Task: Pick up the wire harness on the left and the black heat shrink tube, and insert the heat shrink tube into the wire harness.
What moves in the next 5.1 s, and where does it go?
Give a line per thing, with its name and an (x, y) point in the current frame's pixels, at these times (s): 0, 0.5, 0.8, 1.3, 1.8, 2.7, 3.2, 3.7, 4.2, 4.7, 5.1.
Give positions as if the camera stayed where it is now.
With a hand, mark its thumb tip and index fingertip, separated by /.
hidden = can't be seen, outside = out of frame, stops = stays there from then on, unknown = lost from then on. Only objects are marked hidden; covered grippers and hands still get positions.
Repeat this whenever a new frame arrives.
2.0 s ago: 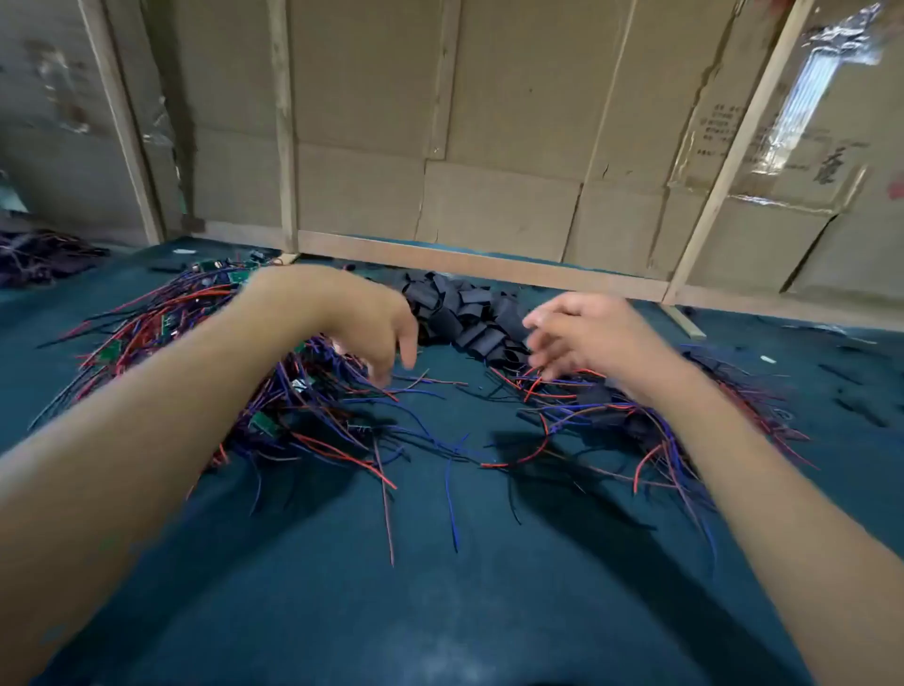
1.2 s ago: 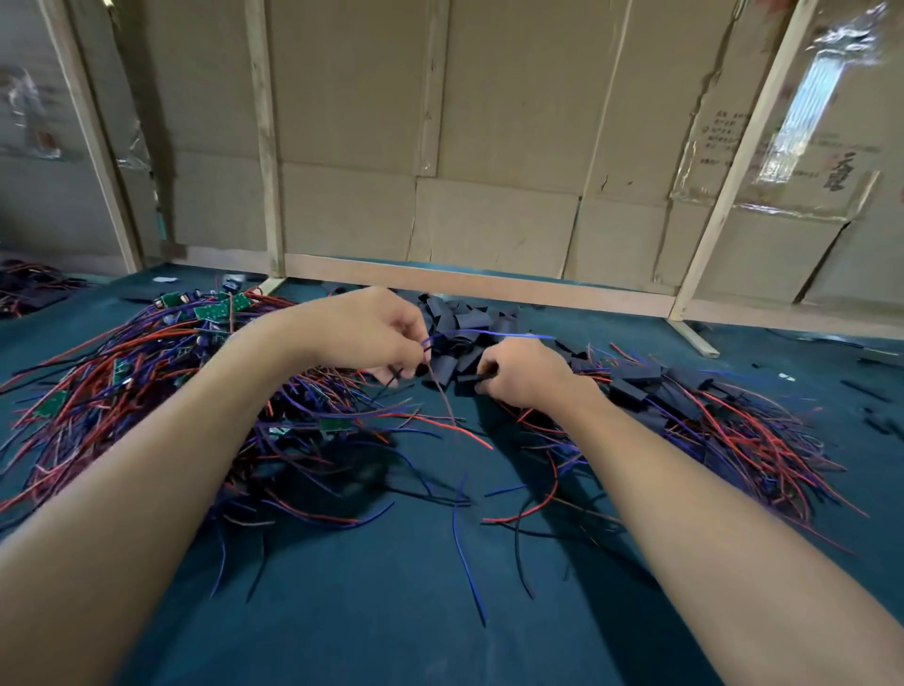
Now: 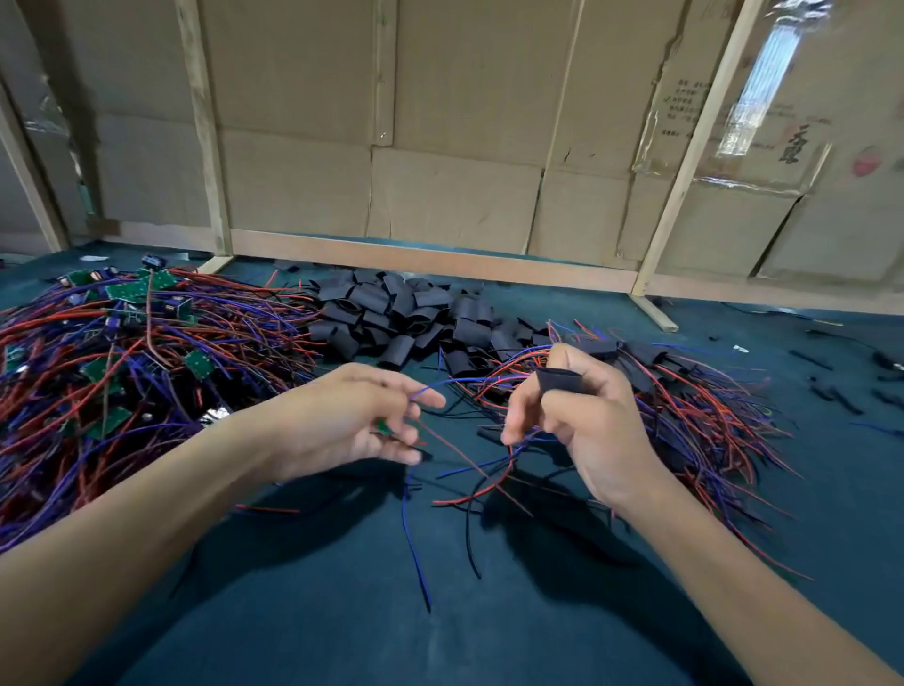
wire harness with green circuit board: (388, 424) (406, 401) (402, 399) (434, 421) (440, 420) (408, 373) (465, 413) (500, 438) (496, 455) (494, 432) (492, 412)
black heat shrink tube: (559, 380) (533, 414) (529, 422) (522, 424) (507, 441) (541, 424) (535, 422) (507, 437) (501, 428) (494, 419) (488, 411)
left hand: (398, 427)/(443, 414) (419, 399)/(388, 411) (416, 393)/(399, 394) (424, 423)/(445, 409) (437, 415)/(444, 410) (416, 392)/(437, 355) (457, 418)/(472, 374) (500, 437)/(493, 431) (502, 454)/(492, 450) (494, 489)/(473, 463) (467, 425)/(460, 405)
right hand: (543, 419)/(555, 406) (480, 416)/(516, 431) (471, 420)/(518, 432) (461, 433)/(478, 416) (440, 481)/(497, 463) (482, 413)/(552, 433) (477, 426)/(527, 424) (493, 450)/(473, 378) (489, 468)/(469, 348) (476, 501)/(432, 359) (486, 438)/(480, 356)

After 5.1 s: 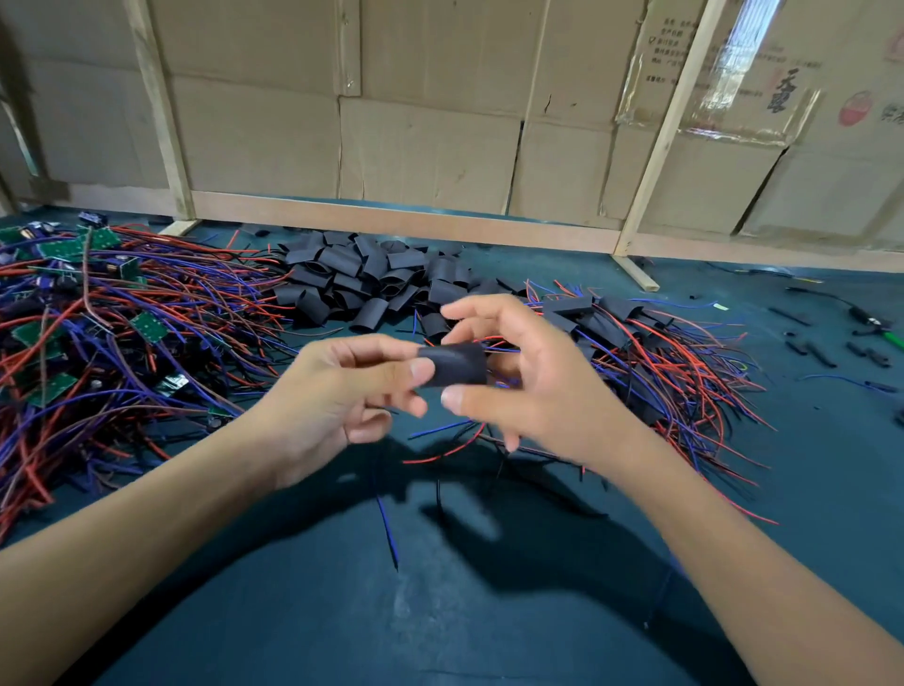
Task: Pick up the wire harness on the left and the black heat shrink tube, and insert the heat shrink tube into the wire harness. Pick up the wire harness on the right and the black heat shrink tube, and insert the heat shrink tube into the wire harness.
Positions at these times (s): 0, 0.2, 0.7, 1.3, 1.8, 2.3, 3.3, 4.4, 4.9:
wire harness with green circuit board: (459, 368) (447, 359) (633, 342) hidden hidden hidden hidden hidden hidden
black heat shrink tube: (455, 366) (444, 356) (645, 315) hidden hidden hidden hidden hidden hidden
wire harness with green circuit board: hidden hidden (311, 393) (349, 382) (392, 359) (406, 337) (519, 336) (517, 330) (563, 302)
black heat shrink tube: hidden hidden hidden hidden hidden hidden (378, 305) (409, 373) (472, 341)
left hand: (432, 380)/(427, 361) (422, 364)/(424, 344) (340, 407)/(347, 389) (355, 382)/(367, 380) (390, 375)/(407, 342) (367, 336)/(370, 337) (392, 324)/(359, 315) (417, 408)/(421, 359) (476, 381)/(483, 338)
right hand: (453, 394)/(447, 310) (469, 365)/(461, 350) (628, 311)/(608, 297) (506, 322)/(494, 304) (457, 369)/(447, 375) (565, 290)/(552, 298) (495, 324)/(481, 348) (508, 295)/(486, 320) (561, 261)/(546, 293)

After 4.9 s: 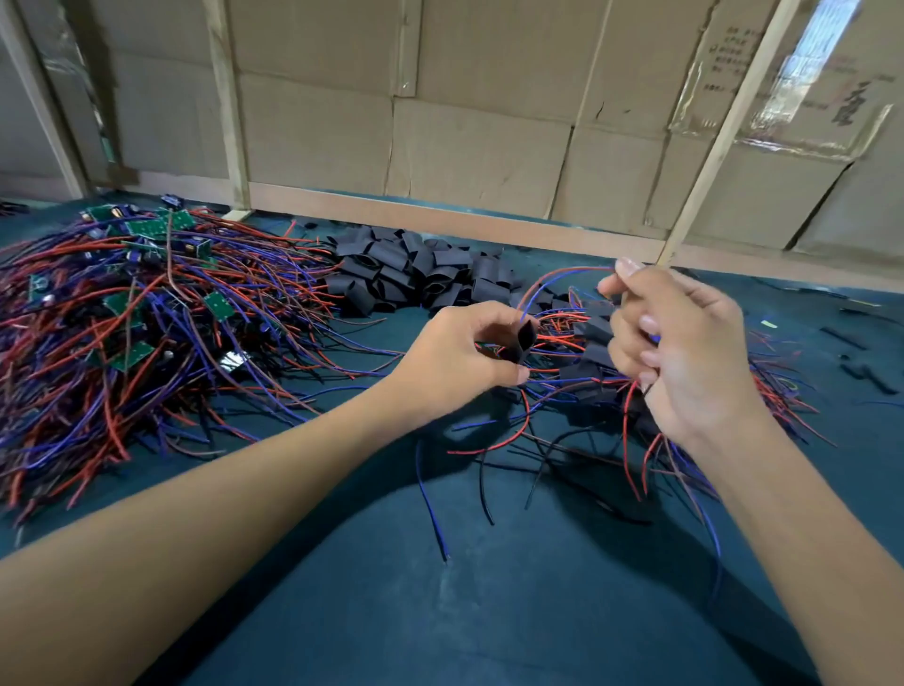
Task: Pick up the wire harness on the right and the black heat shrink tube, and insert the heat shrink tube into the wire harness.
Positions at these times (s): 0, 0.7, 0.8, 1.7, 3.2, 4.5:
wire harness with green circuit board: (621, 304) (612, 322) (612, 323) (615, 325) (554, 344) (689, 333)
black heat shrink tube: (520, 339) (521, 359) (520, 358) (525, 350) (532, 344) (668, 313)
left hand: (521, 378)/(532, 337) (526, 396)/(534, 345) (525, 396)/(534, 345) (531, 382)/(534, 343) (513, 356)/(530, 314) (377, 337)/(386, 328)
right hand: (622, 263)/(605, 294) (605, 290)/(591, 317) (607, 289)/(594, 316) (611, 308)/(611, 332) (551, 351)/(554, 342) (681, 323)/(687, 306)

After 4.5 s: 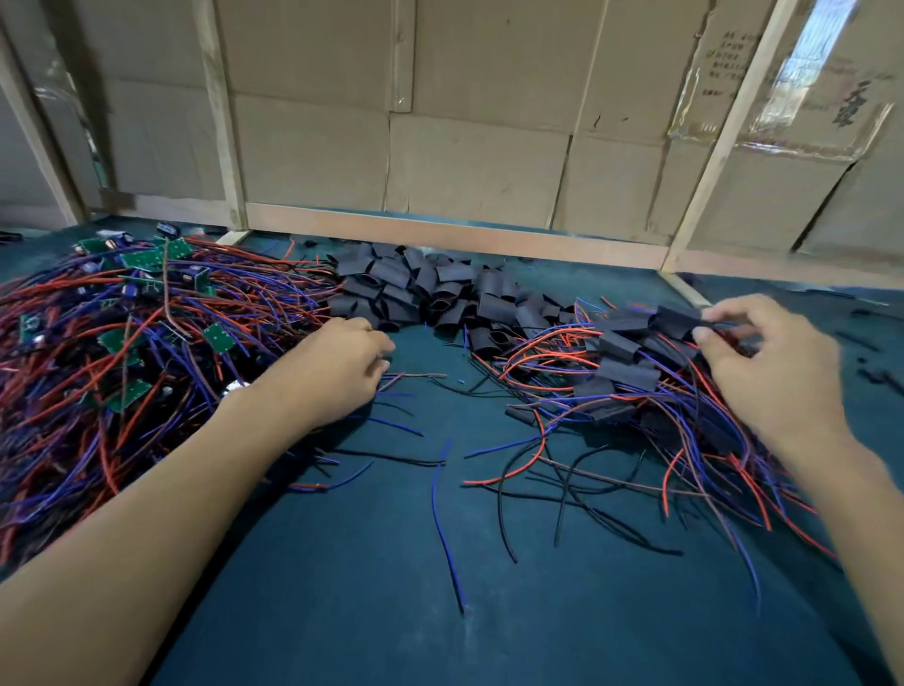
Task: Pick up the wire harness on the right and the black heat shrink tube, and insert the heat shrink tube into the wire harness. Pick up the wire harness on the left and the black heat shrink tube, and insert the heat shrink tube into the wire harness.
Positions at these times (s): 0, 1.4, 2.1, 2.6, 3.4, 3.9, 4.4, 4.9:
wire harness with green circuit board: (706, 347) (687, 320) stops
wire harness with green circuit board: (376, 373) (457, 443) (575, 433) (566, 434) (629, 443) (635, 452) (621, 461) (617, 466)
black heat shrink tube: hidden hidden hidden hidden (490, 345) (475, 350) (485, 374) (483, 391)
left hand: (383, 360)/(391, 350) (479, 287)/(495, 281) (573, 469)/(560, 299) (497, 330)/(500, 338) (479, 346)/(489, 339) (460, 356)/(487, 338) (488, 388)/(487, 369) (493, 391)/(488, 378)
right hand: (698, 335)/(703, 319) (500, 407)/(479, 397) (571, 333)/(550, 315) (528, 364)/(505, 351) (569, 335)/(554, 345) (567, 343)/(568, 362) (547, 364)/(549, 380) (530, 374)/(536, 390)

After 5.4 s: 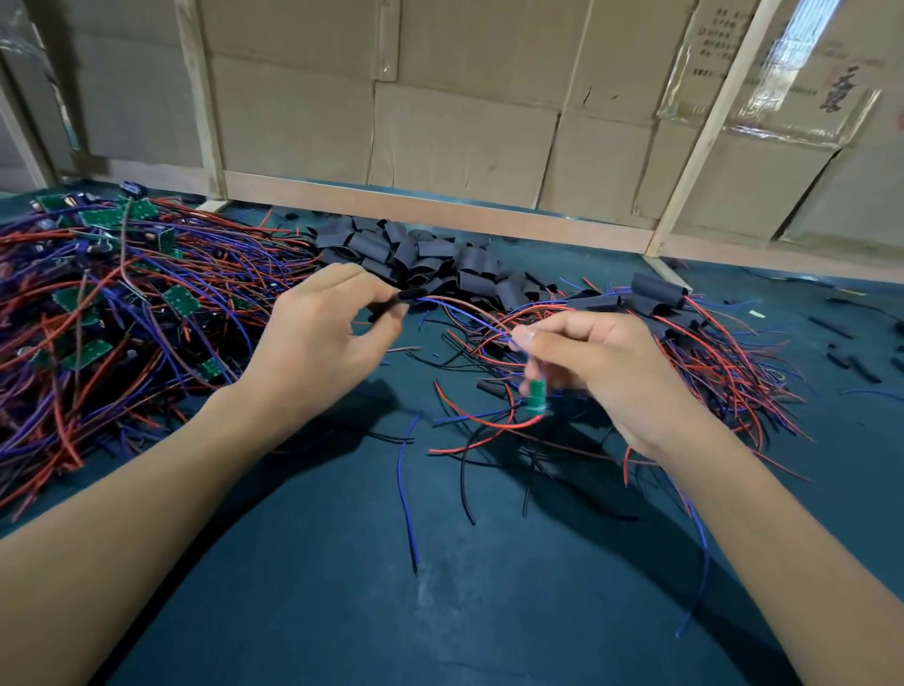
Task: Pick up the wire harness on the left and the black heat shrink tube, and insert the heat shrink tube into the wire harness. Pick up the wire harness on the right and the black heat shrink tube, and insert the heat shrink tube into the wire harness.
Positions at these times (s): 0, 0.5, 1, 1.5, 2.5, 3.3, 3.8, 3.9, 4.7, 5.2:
wire harness with green circuit board: (537, 395) (564, 375) (512, 349) (489, 339) (478, 359) (591, 248) (669, 301) stops
black heat shrink tube: (388, 303) (423, 315) (412, 301) (459, 327) (457, 363) (587, 241) (669, 297) stops
black heat shrink tube: hidden hidden hidden hidden hidden hidden hidden hidden (430, 323) (517, 372)
left hand: (394, 304)/(387, 304) (425, 327)/(422, 291) (410, 314)/(416, 288) (441, 330)/(438, 318) (477, 356)/(444, 348) (426, 336)/(421, 266) (464, 293)/(467, 300) (491, 291)/(496, 296) (428, 309)/(433, 313) (467, 355)/(473, 314)
right hand: (517, 335)/(515, 351) (519, 333)/(517, 349) (498, 364)/(488, 314) (493, 347)/(480, 310) (471, 377)/(488, 356) (610, 257)/(643, 223) (688, 299)/(699, 278) (687, 287)/(693, 265) (564, 322)/(548, 314) (490, 374)/(481, 359)

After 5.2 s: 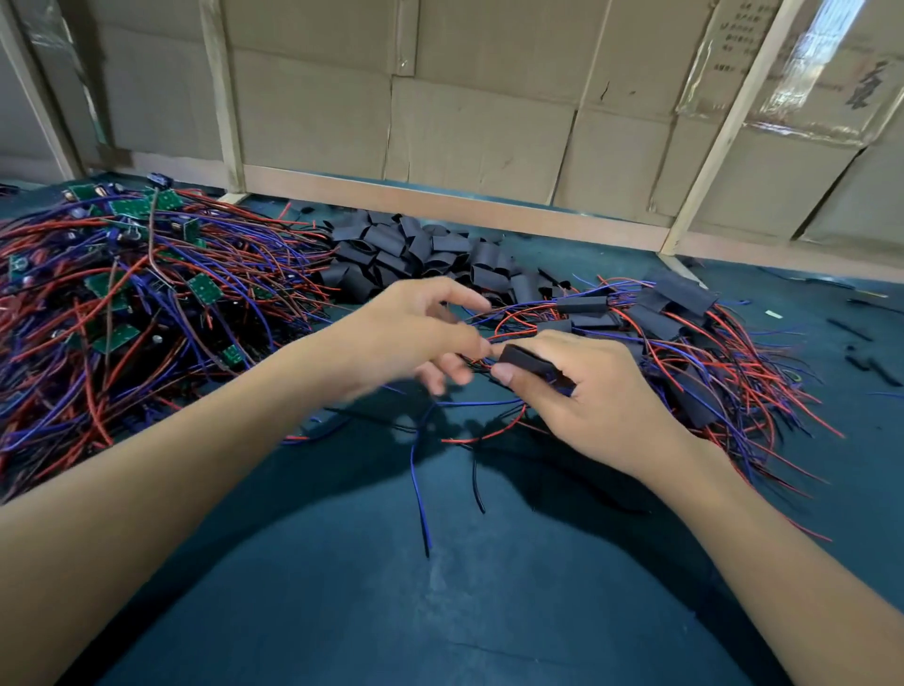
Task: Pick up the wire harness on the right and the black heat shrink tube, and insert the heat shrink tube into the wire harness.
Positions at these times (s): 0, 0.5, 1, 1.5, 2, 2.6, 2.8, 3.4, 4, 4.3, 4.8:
black heat shrink tube: (530, 365) (567, 350) (554, 360) (543, 367) (548, 359) (555, 340) (555, 303) (519, 370) (512, 383) (539, 362) (558, 350)
wire harness with green circuit board: hidden (333, 320) (364, 315) (339, 326) (354, 282) (378, 317) (388, 331) (406, 383) (411, 386) (405, 390) (391, 314)
left hand: (480, 347)/(487, 307) (337, 328)/(337, 334) (417, 305)/(416, 312) (372, 332)/(424, 251) (404, 256)/(432, 237) unknown
right hand: (504, 366)/(494, 352) (544, 349)/(537, 362) (526, 355)/(525, 365) (499, 365)/(554, 384) (509, 357)/(562, 377) (512, 327)/(543, 350) (545, 302)/(541, 314) (483, 388)/(494, 353) (473, 388)/(476, 364) (506, 355)/(506, 365) (513, 355)/(528, 331)

